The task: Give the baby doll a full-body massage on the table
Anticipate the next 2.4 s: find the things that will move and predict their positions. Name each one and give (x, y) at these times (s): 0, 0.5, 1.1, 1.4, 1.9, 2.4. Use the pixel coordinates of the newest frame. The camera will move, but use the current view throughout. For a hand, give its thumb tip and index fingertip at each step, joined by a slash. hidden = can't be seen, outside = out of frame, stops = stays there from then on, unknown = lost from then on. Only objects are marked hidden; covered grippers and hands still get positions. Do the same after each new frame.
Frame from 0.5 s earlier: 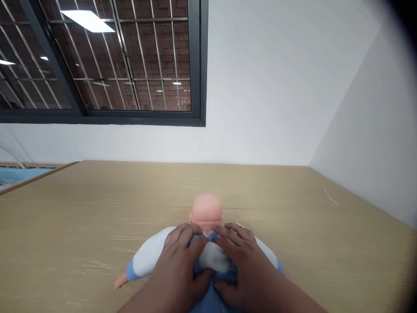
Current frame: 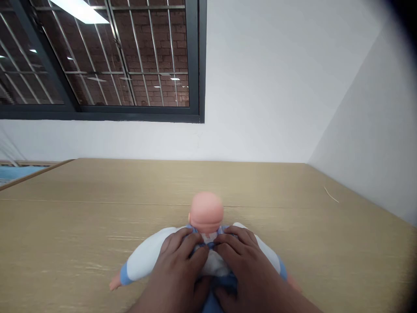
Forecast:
left hand: (198, 275)/(211, 255) (197, 277)/(206, 270) (196, 278)/(216, 254) (198, 278)/(213, 257) (199, 271)/(211, 246) (199, 262)/(202, 234)
right hand: (222, 291)/(210, 253) (224, 289)/(219, 269) (221, 290)/(216, 271) (224, 290)/(213, 266) (225, 289)/(210, 256) (224, 279)/(218, 231)

